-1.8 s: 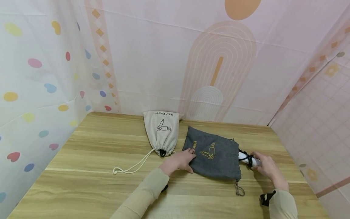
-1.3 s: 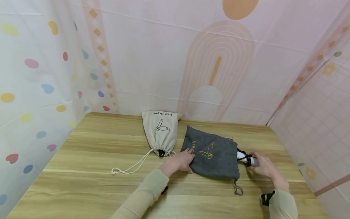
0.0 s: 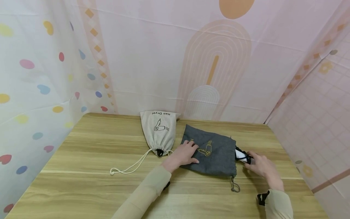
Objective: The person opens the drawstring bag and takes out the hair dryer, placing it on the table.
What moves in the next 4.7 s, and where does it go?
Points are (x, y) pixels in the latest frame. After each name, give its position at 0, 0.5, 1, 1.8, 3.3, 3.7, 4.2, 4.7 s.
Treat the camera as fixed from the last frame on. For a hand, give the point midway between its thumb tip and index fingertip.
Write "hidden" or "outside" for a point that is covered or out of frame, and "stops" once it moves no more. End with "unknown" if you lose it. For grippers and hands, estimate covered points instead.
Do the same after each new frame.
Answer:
right hand: (237, 158) (236, 157) (237, 158) (242, 159) (244, 161) (245, 162) (247, 162) (250, 163)

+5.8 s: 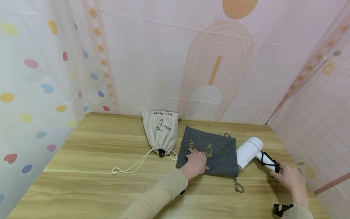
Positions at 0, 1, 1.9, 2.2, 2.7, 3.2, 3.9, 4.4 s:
white hair dryer: (256, 151) (267, 146) (264, 140) (259, 138) (255, 133) stops
left hand: (197, 159) (197, 159) (200, 162) (204, 164) (201, 161) unknown
right hand: (265, 165) (273, 163) (267, 158) (261, 156) (254, 153) (253, 153) stops

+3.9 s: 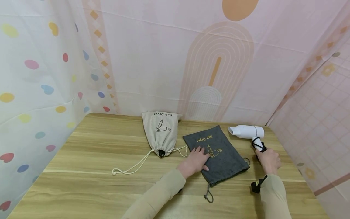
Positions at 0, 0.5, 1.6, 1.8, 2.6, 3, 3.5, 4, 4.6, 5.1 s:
beige drawstring bag: (161, 131) (161, 131) (161, 131) (161, 131) (160, 132) (160, 133) (159, 136) (161, 139) (167, 141) (171, 141)
left hand: (201, 162) (200, 161) (169, 135) (165, 135) (163, 137) (163, 139) (162, 143) (165, 146) (171, 150) (173, 150)
right hand: (252, 154) (250, 153) (209, 156) (208, 159) (207, 154) stops

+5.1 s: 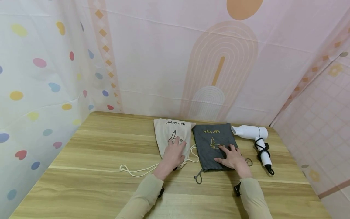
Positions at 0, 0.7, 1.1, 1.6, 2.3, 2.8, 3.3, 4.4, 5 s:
left hand: (176, 149) (179, 149) (173, 149) (166, 157) (166, 159) (166, 159) (164, 158) (156, 158) (148, 156)
right hand: (209, 152) (209, 152) (204, 152) (183, 154) (173, 161) (173, 161) (175, 160) (182, 161) (188, 160)

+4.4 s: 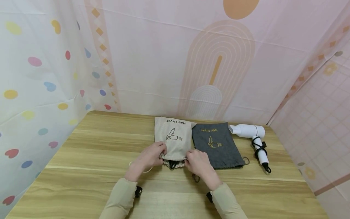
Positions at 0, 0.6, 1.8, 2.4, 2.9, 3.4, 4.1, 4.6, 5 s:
left hand: (154, 157) (146, 155) (141, 153) (145, 155) (159, 168) (166, 160) (170, 152) (169, 153) (164, 153)
right hand: (180, 160) (186, 159) (188, 159) (187, 160) (184, 157) (180, 157) (179, 142) (178, 142) (176, 143)

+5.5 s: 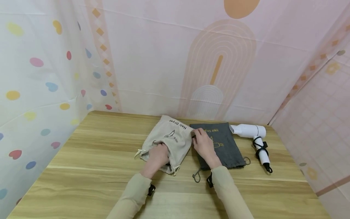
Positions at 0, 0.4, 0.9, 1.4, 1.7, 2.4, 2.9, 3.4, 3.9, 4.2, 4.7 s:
pink hair dryer with black cord: hidden hidden (162, 158) (159, 155) (158, 154) (156, 150) (152, 150) stops
left hand: (158, 152) (157, 150) (153, 153) (152, 152) (150, 152) (148, 152) (144, 153) stops
right hand: (184, 135) (189, 136) (190, 138) (191, 139) (192, 140) (197, 141) (199, 141) (186, 137) (184, 140) (189, 138) (193, 138)

